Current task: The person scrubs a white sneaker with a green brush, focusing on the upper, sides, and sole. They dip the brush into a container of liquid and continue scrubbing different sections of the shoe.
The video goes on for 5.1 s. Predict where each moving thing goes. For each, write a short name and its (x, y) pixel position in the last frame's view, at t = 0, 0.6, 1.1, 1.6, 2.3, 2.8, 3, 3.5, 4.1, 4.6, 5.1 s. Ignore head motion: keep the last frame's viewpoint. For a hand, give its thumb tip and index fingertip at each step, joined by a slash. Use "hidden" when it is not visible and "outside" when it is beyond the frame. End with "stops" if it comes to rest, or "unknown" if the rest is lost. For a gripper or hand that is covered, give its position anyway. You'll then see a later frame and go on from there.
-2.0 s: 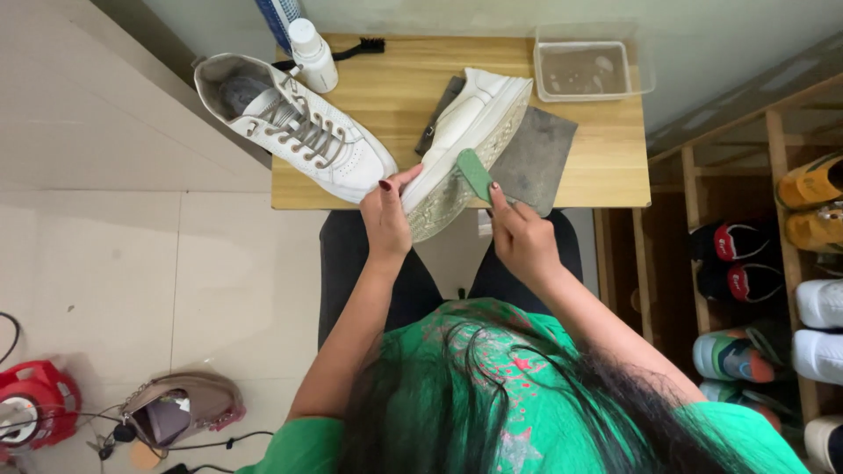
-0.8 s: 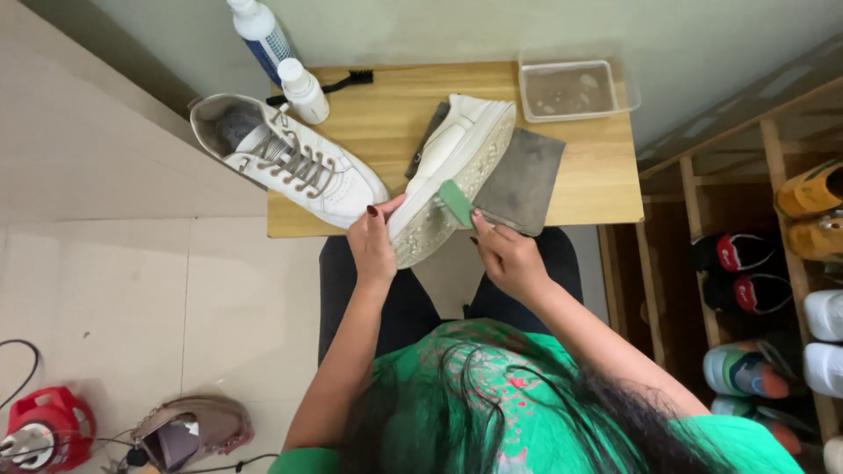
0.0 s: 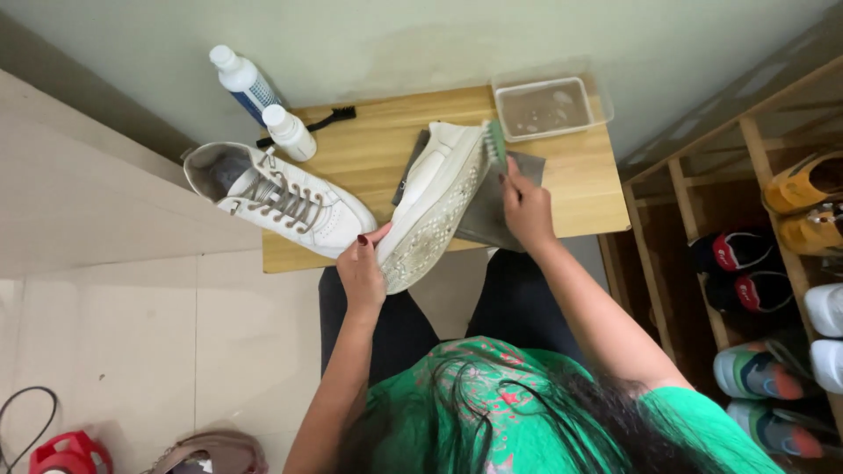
green scrub brush: (498, 150) (496, 155) (495, 149) (499, 148) (474, 176) (444, 224) (417, 258) (422, 244) (446, 221) (448, 225) (428, 253)
left hand: (358, 234)/(388, 224) (363, 235)/(388, 227) (363, 234)/(385, 226) (363, 236)/(385, 228) (365, 234)/(385, 228) (362, 238)/(388, 227) (360, 237)/(388, 224) (347, 241)/(386, 224) (345, 248)/(386, 223) stops
right hand: (506, 184)/(505, 162) (505, 188)/(502, 169) (505, 179)/(497, 164) (506, 178)/(504, 158) (489, 207)/(477, 186) (462, 252)/(452, 232) (443, 281)/(426, 265) (441, 273)/(431, 257) (460, 254)/(452, 246) (464, 253)/(456, 246) (452, 275)/(439, 260)

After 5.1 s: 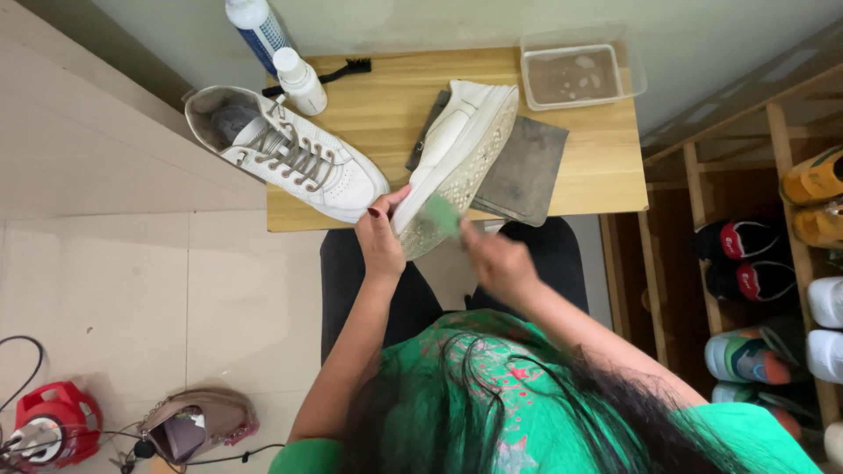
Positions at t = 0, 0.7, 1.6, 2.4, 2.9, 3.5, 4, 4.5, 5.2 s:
green scrub brush: (449, 220) (466, 196) (436, 249) (453, 211) (445, 224) (476, 190) (506, 152) (506, 144) (533, 124)
left hand: (367, 207)/(410, 185) (375, 210)/(412, 185) (354, 214)/(417, 187) (440, 261)/(401, 190) (398, 231)/(402, 189) (390, 203)/(413, 177) (415, 216)/(413, 190) (390, 209)/(399, 195) (388, 205)/(399, 199)
right hand: (472, 244)/(460, 228) (484, 234)/(473, 205) (465, 267)/(448, 252) (479, 240)/(463, 218) (474, 253)/(456, 234) (494, 222)/(486, 223) (521, 180)/(513, 184) (526, 176)/(516, 159) (538, 164)/(534, 136)

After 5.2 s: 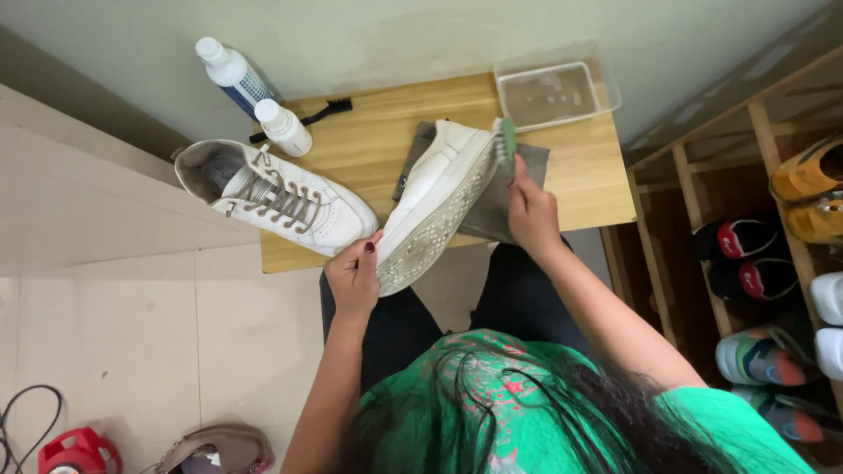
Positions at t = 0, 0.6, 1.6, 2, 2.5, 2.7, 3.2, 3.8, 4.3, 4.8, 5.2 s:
green scrub brush: (507, 149) (504, 142) (496, 140) (509, 140) (512, 157) (519, 156) (507, 142) (529, 132) (505, 141) (510, 127) (501, 144)
right hand: (516, 186)/(509, 160) (512, 181)/(514, 153) (497, 173)/(505, 146) (520, 160)/(512, 166) (516, 168)/(519, 189) (529, 168)/(529, 189) (514, 155)/(514, 171) (539, 132)/(546, 129) (512, 136)/(525, 118) (522, 119)/(536, 110) (507, 134)/(522, 124)

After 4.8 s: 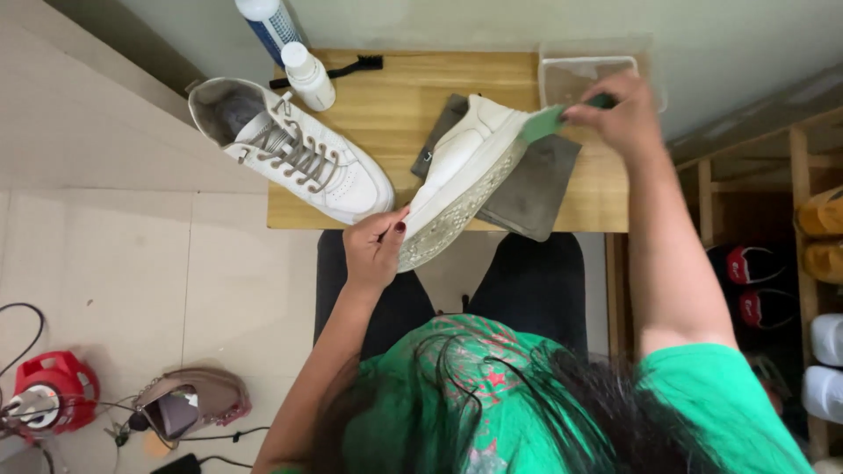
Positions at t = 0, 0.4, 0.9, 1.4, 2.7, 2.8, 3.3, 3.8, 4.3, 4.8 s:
white sneaker with dirty sole: (464, 179) (469, 181) (470, 183) (520, 209) (529, 172) (528, 171) (528, 173) (537, 172) (533, 173) (528, 172)
green scrub brush: (553, 118) (540, 135) (546, 136) (624, 225) (612, 184) (640, 174) (651, 172) (656, 189) (626, 183) (646, 176)
left hand: (403, 223)/(407, 213) (403, 227)/(407, 212) (418, 236)/(409, 212) (451, 233)/(435, 207) (447, 233)/(443, 175) (443, 233)/(444, 175) (437, 221)/(444, 181) (444, 219)/(455, 170) (453, 223)/(471, 168) (454, 233)/(475, 171)
right hand: (567, 112)/(583, 105) (548, 126)/(567, 117) (555, 125)/(573, 122) (625, 222)/(637, 228) (623, 185)/(645, 176) (651, 179)/(672, 171) (654, 178)/(674, 174) (662, 189)/(681, 187) (634, 189)/(655, 182) (660, 179)/(685, 172)

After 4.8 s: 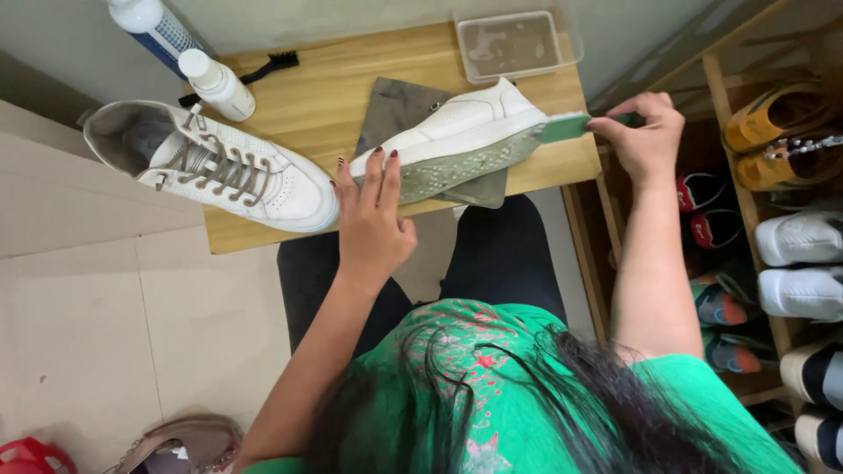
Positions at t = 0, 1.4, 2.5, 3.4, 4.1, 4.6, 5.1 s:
white sneaker with dirty sole: (454, 144) (455, 142) (443, 138) (450, 141) (446, 142) (435, 145) (438, 148)
green scrub brush: (574, 125) (526, 139) (517, 133) (466, 153) (471, 150) (435, 168) (448, 166)
left hand: (394, 221)/(399, 153) (396, 226)/(401, 157) (397, 230)/(398, 160) (397, 232)/(400, 160) (394, 236)/(398, 166) (396, 240)/(383, 166) (378, 225)/(365, 163)
right hand: (587, 125)/(609, 114) (540, 137)/(560, 124) (528, 129)/(553, 115) (475, 149)/(499, 135) (481, 148)/(510, 135) (450, 163)/(476, 150) (463, 161)/(489, 143)

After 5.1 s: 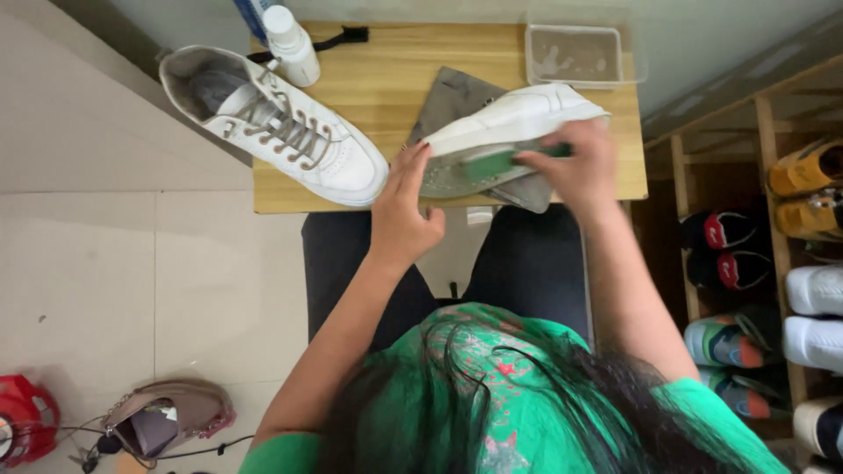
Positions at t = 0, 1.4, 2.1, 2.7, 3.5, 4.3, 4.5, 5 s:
white sneaker with dirty sole: (504, 140) (504, 138) (506, 137) (512, 137) (522, 138) stops
green scrub brush: (502, 162) (502, 148) (494, 164) (582, 133) (612, 118) (592, 124) (615, 120) (574, 127)
left hand: (429, 209)/(431, 143) (427, 218)/(394, 135) (427, 220)/(398, 135) (430, 217)/(409, 134) (434, 216)/(448, 142) (433, 210)/(443, 138) (440, 208)/(446, 144) (461, 194)/(459, 124)
right hand: (518, 160)/(546, 145) (517, 148)/(547, 136) (508, 156)/(532, 146) (596, 133)/(625, 125) (628, 119)/(646, 113) (603, 132)/(621, 120) (629, 125)/(646, 123) (590, 131)/(613, 119)

